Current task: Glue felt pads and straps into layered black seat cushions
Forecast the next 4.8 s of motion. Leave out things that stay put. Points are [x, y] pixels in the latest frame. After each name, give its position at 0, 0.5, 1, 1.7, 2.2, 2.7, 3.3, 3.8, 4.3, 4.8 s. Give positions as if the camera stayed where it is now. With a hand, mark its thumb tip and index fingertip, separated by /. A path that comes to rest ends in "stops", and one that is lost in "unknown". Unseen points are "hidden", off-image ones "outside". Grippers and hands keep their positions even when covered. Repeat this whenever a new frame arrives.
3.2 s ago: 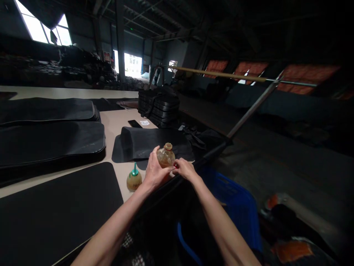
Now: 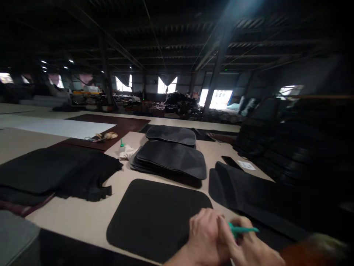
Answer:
large plastic bottle of amber glue: [313, 253] [313, 253] [313, 253] [313, 253] [313, 253] [313, 253] [313, 253] [313, 253] outside outside
small translucent squeeze bottle: hidden outside outside [217, 239] outside [210, 256] [211, 250] [210, 237] [217, 237] outside
green nozzle cap: [239, 230] [223, 258] [240, 254] [227, 225] [241, 249] [244, 215] [230, 220] [225, 216] stops
left hand: [228, 235]/[224, 225] outside outside [227, 243]/[220, 228] outside outside/[229, 258] outside/[224, 244] [223, 253]/[220, 229] [232, 251]/[216, 217] outside
right hand: [229, 229]/[224, 224] [209, 261]/[210, 253] outside/[233, 246] [225, 231]/[231, 214] [258, 261]/[232, 229] [247, 223]/[241, 216] [242, 220]/[234, 207] [265, 225]/[263, 214] outside outside

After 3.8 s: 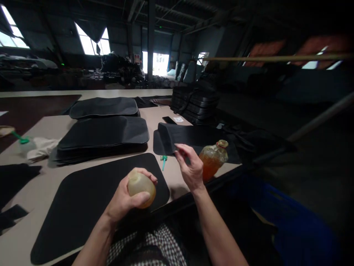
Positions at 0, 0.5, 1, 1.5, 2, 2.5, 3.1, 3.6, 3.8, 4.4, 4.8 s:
large plastic bottle of amber glue: [213, 160] [210, 161] [228, 167] [277, 196] [277, 198] [277, 193] [279, 192] [282, 190] [284, 190] [295, 186] [297, 186]
small translucent squeeze bottle: [141, 189] [149, 184] [188, 190] [221, 195] [225, 196] [224, 195] [222, 196] stops
left hand: [149, 196]/[149, 177] [157, 188]/[149, 169] [198, 197]/[191, 177] [237, 211]/[225, 189] [242, 212]/[233, 191] [240, 211]/[231, 190] [238, 213]/[231, 191] stops
right hand: [179, 156]/[178, 150] [207, 170]/[211, 158] [222, 173]/[225, 163] [278, 204]/[278, 187] [303, 208]/[281, 186] [300, 202]/[278, 180] [305, 197]/[282, 181] [303, 194]/[285, 179] [304, 193]/[288, 179] [313, 191]/[295, 177] [316, 189]/[298, 177]

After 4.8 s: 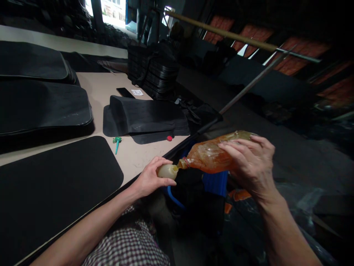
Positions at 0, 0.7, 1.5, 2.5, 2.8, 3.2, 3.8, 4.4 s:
large plastic bottle of amber glue: [220, 153] [224, 152] [225, 151] [228, 150] [229, 150] [229, 150] [229, 148] [229, 147]

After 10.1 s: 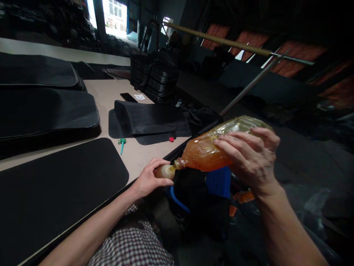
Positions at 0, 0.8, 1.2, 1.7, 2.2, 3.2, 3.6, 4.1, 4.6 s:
large plastic bottle of amber glue: [221, 146] [205, 156] [197, 161] [189, 164] [189, 164] [189, 166] [195, 172] [193, 182] [193, 178]
small translucent squeeze bottle: [165, 172] [164, 172] [163, 171] [159, 169] [157, 170] [157, 171] [161, 174] [160, 156] [144, 146]
left hand: [174, 184]/[171, 165] [173, 183]/[170, 164] [172, 182]/[169, 163] [169, 180]/[166, 162] [167, 180]/[163, 162] [167, 181]/[163, 164] [170, 184]/[167, 167] [167, 166]/[164, 152] [148, 151]/[145, 137]
right hand: [225, 146]/[216, 141] [217, 159]/[214, 147] [206, 163]/[205, 154] [197, 167]/[196, 159] [198, 167]/[195, 158] [204, 173]/[197, 160] [214, 180]/[202, 165] [192, 184]/[193, 168] [187, 183]/[193, 167]

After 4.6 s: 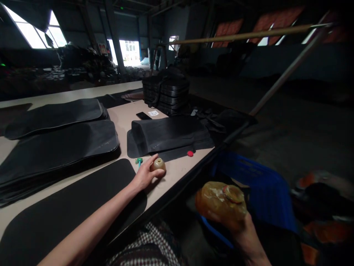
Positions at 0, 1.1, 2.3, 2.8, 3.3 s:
large plastic bottle of amber glue: [221, 205] [242, 223] [251, 235] [242, 226] [220, 207]
small translucent squeeze bottle: [158, 166] hidden hidden hidden [173, 167]
red bottle cap: [190, 153] hidden hidden [245, 211] [221, 189]
left hand: [163, 171]/[159, 156] [201, 156]/[197, 154] unknown
right hand: [214, 213]/[221, 189] [232, 233]/[245, 215] [246, 244]/[247, 225] [230, 227]/[241, 213] [223, 224]/[226, 197]

